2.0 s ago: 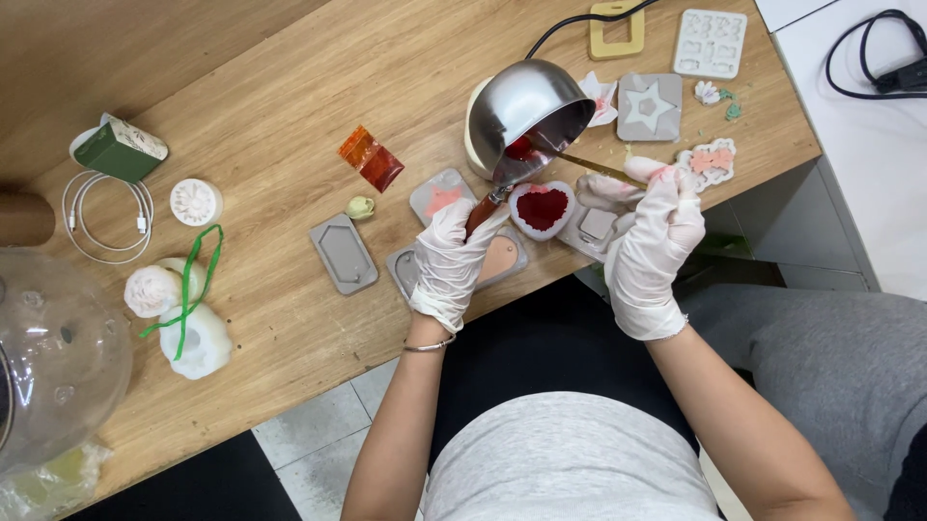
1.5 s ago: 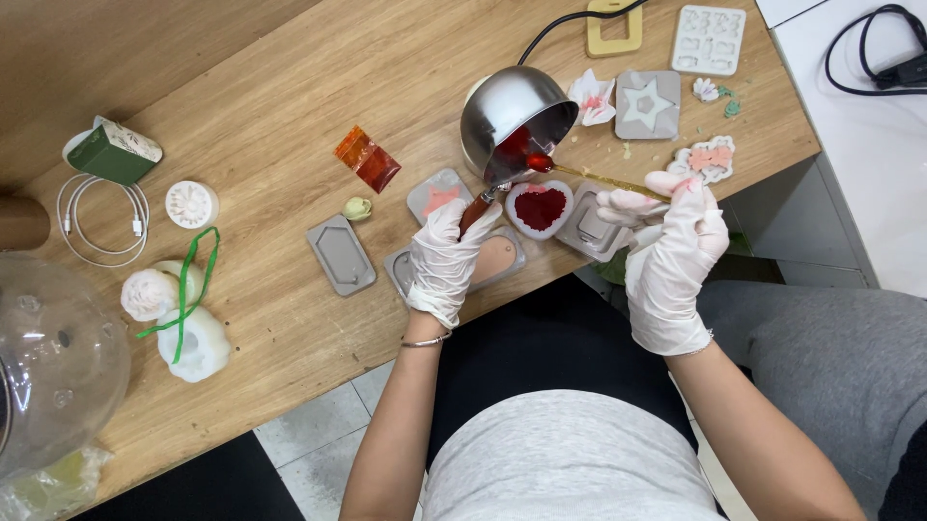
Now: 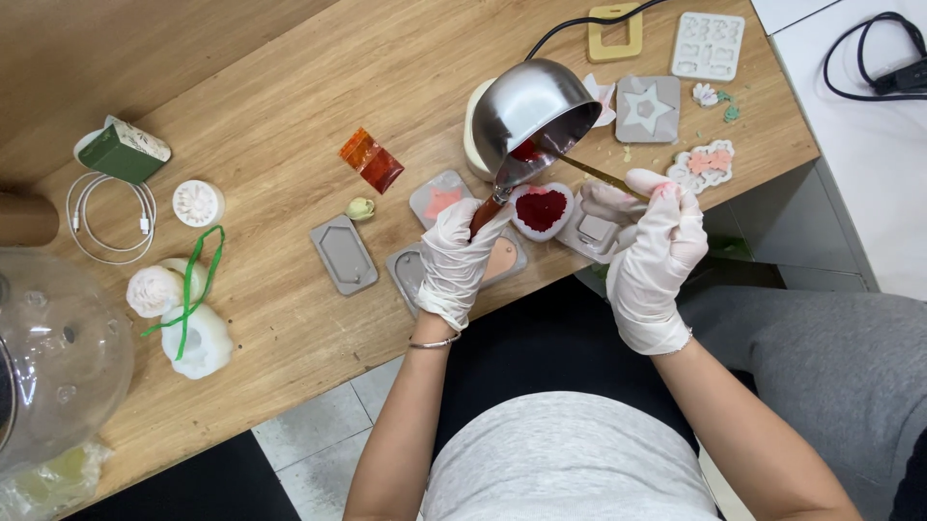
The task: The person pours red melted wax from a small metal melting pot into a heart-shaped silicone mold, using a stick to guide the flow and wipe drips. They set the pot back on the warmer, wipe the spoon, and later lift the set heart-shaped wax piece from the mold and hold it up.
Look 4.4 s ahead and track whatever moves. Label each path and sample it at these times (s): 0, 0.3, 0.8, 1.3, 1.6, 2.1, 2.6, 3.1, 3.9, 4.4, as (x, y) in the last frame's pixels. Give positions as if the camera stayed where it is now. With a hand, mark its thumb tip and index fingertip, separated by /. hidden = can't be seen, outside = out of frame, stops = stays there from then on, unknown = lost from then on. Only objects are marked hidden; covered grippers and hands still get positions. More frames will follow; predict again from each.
steel melting pot with wooden handle: (533, 119) (533, 125) (514, 123) (511, 123) (515, 124) (519, 122) (505, 122) (490, 120) (502, 114) (507, 117)
long gold spoon: (591, 171) (588, 178) (602, 206) (586, 208) (581, 164) (581, 173) (579, 179) (587, 214) (571, 163) (555, 170)
left hand: (510, 215)/(492, 215) (510, 216)/(492, 217) (500, 210)/(484, 217) (498, 210)/(482, 218) (498, 215)/(481, 218) (503, 211)/(482, 214) (496, 209)/(479, 213) (485, 206)/(470, 209) (503, 204)/(490, 191) (503, 203)/(485, 213)
right hand: (668, 188)/(634, 180) (675, 185)/(636, 185) (675, 213)/(646, 212) (651, 258)/(636, 234) (651, 190)/(629, 179) (650, 180)/(619, 179) (679, 187)/(641, 188) (630, 213)/(609, 215) (660, 207)/(639, 187) (635, 177)/(603, 177)

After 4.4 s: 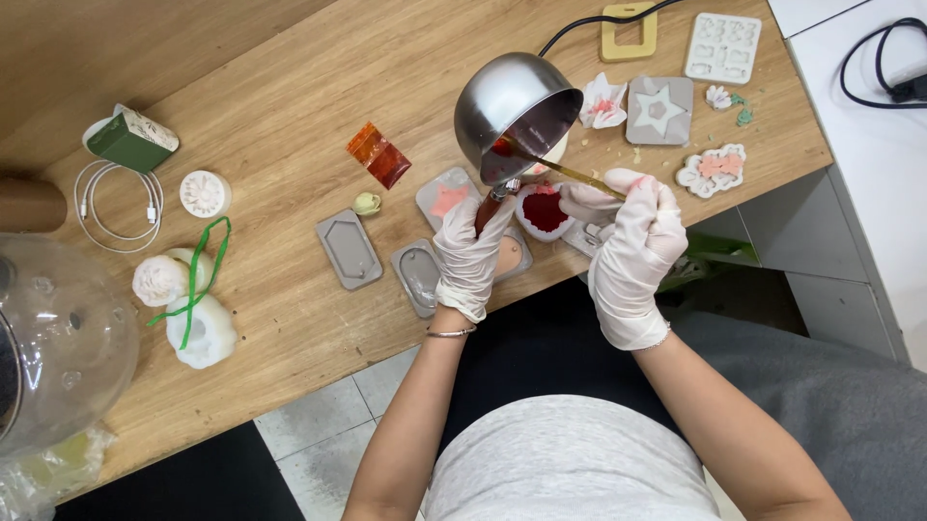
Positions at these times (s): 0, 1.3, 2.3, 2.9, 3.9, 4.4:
steel melting pot with wooden handle: (517, 116) (482, 117) (495, 118) (458, 133) (407, 197) (409, 201)
long gold spoon: (565, 171) (610, 209) (542, 170) (608, 201) (622, 190) (632, 168)
left hand: (510, 203)/(492, 212) (500, 199)/(494, 195) (507, 198)/(496, 189) (479, 206)/(467, 204) (444, 255)/(443, 270) (449, 257)/(450, 272)
right hand: (645, 181)/(613, 179) (699, 239)/(680, 228) (624, 173)/(593, 173) (674, 207)/(647, 208) (610, 254)/(611, 231) (610, 249)/(612, 224)

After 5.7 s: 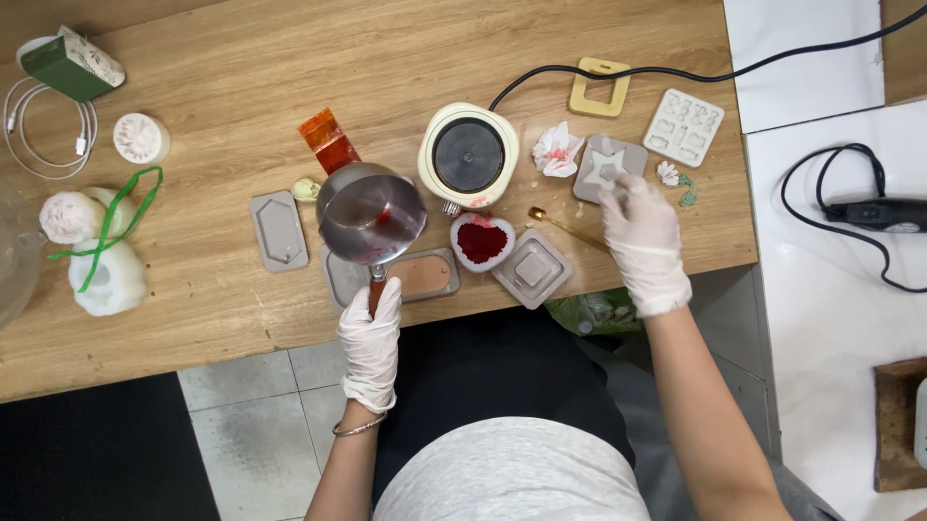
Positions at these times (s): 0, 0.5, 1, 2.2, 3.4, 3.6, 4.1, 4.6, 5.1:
steel melting pot with wooden handle: (371, 214) (405, 180) (409, 166) (403, 110) (538, 107) (584, 141) (578, 160) (563, 189) (532, 187)
crumpled stained tissue: (558, 151) (508, 137) hidden (464, 236) (639, 243) (653, 243) (617, 256) (557, 171) hidden
left hand: (397, 286)/(397, 297) (410, 262)/(406, 273) (407, 260)/(393, 263) (433, 239)/(429, 230) (520, 253)/(501, 251) (551, 286)/(529, 282) (536, 283)/(508, 278) (507, 280)/(503, 288) (487, 269)/(475, 278)
right hand: (600, 192)/(609, 172) (492, 167)/(493, 144) (430, 184)/(418, 168) (492, 240)/(476, 207) (656, 260)/(635, 241) (656, 248)/(652, 228) (627, 266)/(636, 243) (537, 189)/(528, 173) (543, 208)/(544, 189)

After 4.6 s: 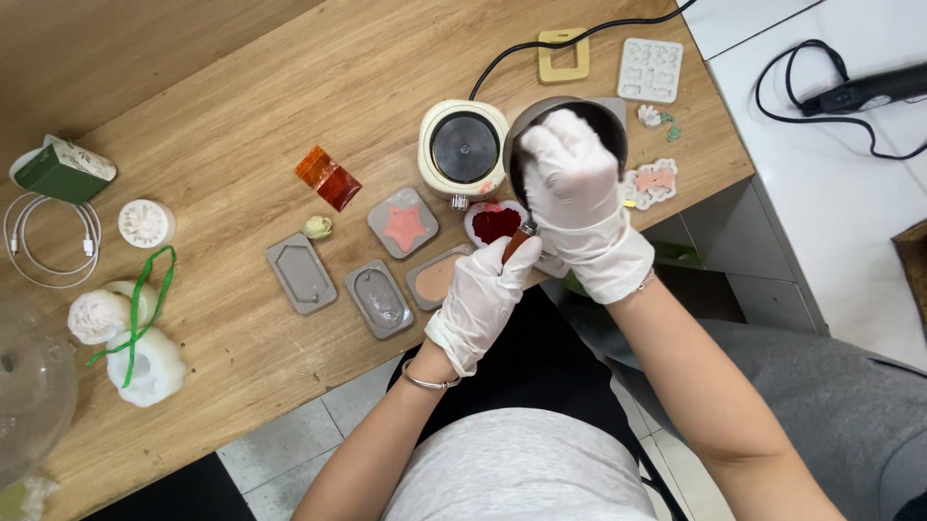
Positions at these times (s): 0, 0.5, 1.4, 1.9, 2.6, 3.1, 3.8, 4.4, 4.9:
steel melting pot with wooden handle: (562, 145) (532, 153) (536, 163) (542, 163) (556, 162) (525, 155) (536, 187) (505, 151) (530, 181)
crumpled stained tissue: (550, 130) hidden hidden hidden hidden (654, 215) (634, 236) (621, 251) (542, 163)
left hand: (536, 244)/(532, 255) (514, 240)/(503, 256) (515, 244)/(509, 264) (523, 256)/(513, 263) (525, 248)/(499, 264) (502, 251)/(493, 250) (514, 264)/(495, 291) (490, 242)/(486, 282) (518, 265)/(504, 303)
right hand: (537, 153)/(525, 140) (547, 172)/(543, 153) (550, 187)/(546, 181) (561, 189)/(545, 180) (566, 188)/(549, 164) (661, 201)/(662, 200) (561, 212)/(556, 204) (624, 248)/(618, 243) (543, 174)/(546, 161)

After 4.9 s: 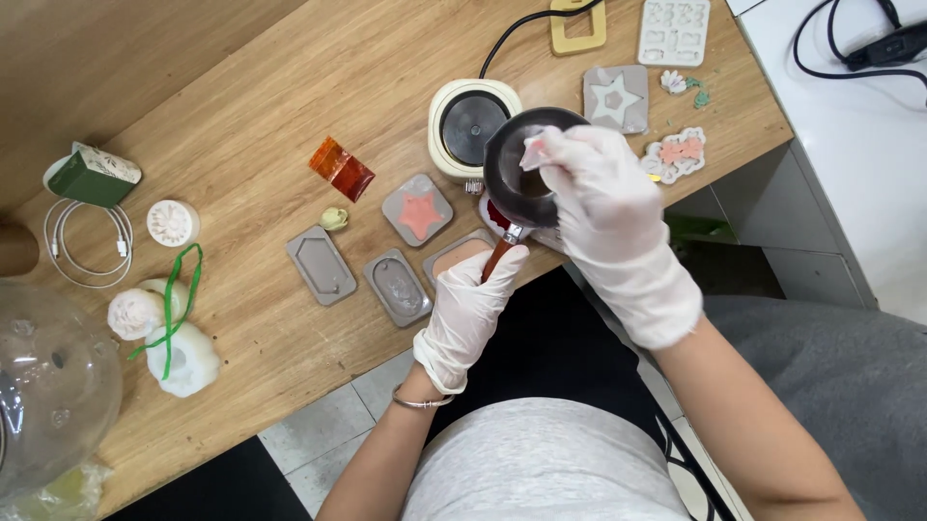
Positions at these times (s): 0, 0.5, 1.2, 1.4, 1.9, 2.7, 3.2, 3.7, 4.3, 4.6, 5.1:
steel melting pot with wooden handle: (529, 166) (556, 219) (474, 123) (469, 124) (421, 120) stops
crumpled stained tissue: (539, 148) (591, 179) (646, 213) (627, 209) (549, 191) (534, 135) (649, 265) (676, 231) (717, 105) (699, 109) (672, 115)
cream electric warmer: (472, 127) (472, 127) (472, 127) (472, 127) (467, 142) (445, 142) stops
small white triangular scraper: hidden hidden hidden hidden hidden hidden (722, 53) (722, 53) (722, 53) (694, 71) (522, 118)
left hand: (521, 253)/(508, 293) (530, 292)/(503, 313) (463, 185)/(468, 228) (458, 184)/(467, 222) (369, 164)/(420, 174) (379, 139)/(414, 154) (388, 267)/(406, 267) (404, 294)/(420, 294) (420, 297)/(430, 297) (437, 298)/(443, 295) (486, 251)/(425, 223)
right hand: (541, 159)/(542, 146) (553, 250)/(535, 241) (650, 216)/(665, 194) (635, 214)/(635, 202) (550, 176)/(538, 148) (538, 114)/(527, 118) (669, 262)/(660, 254) (691, 239)/(687, 231) (733, 83)/(767, 63) (688, 73)/(704, 74) (546, 131)/(543, 113)

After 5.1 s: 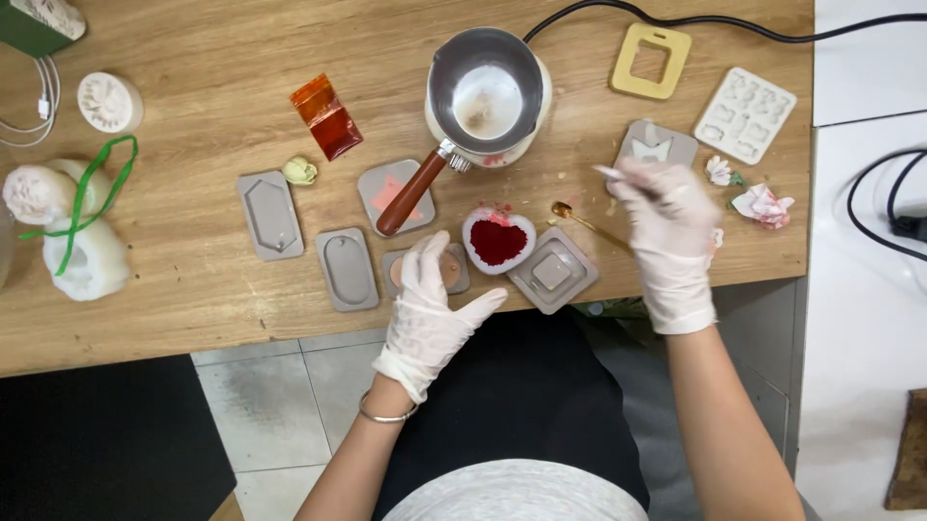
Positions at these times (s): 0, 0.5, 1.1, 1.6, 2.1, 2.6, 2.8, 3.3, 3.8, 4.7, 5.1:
heart-shaped silicone mold: (498, 240) (479, 243) stops
small white triangular scraper: (608, 172) (474, 212) (463, 206) (466, 211) hidden hidden hidden (505, 193) (499, 203) (487, 203) hidden
left hand: (500, 294)/(441, 233) (501, 270)/(449, 202) (498, 265)/(447, 200) (499, 267)/(447, 199) (501, 267)/(450, 199) (502, 268)/(450, 197) (502, 267)/(451, 197) (501, 266)/(450, 198) (499, 261)/(451, 200) (496, 258)/(453, 205) (493, 238)/(457, 206)
right hand: (620, 184)/(628, 166) (489, 210)/(484, 199) (476, 201)/(469, 190) (479, 219)/(472, 202) (494, 221)/(479, 205) (506, 217)/(489, 207) (516, 215)/(492, 209) (522, 191)/(523, 182) (507, 204)/(513, 197) (495, 204)/(496, 197) (501, 205)/(502, 201)

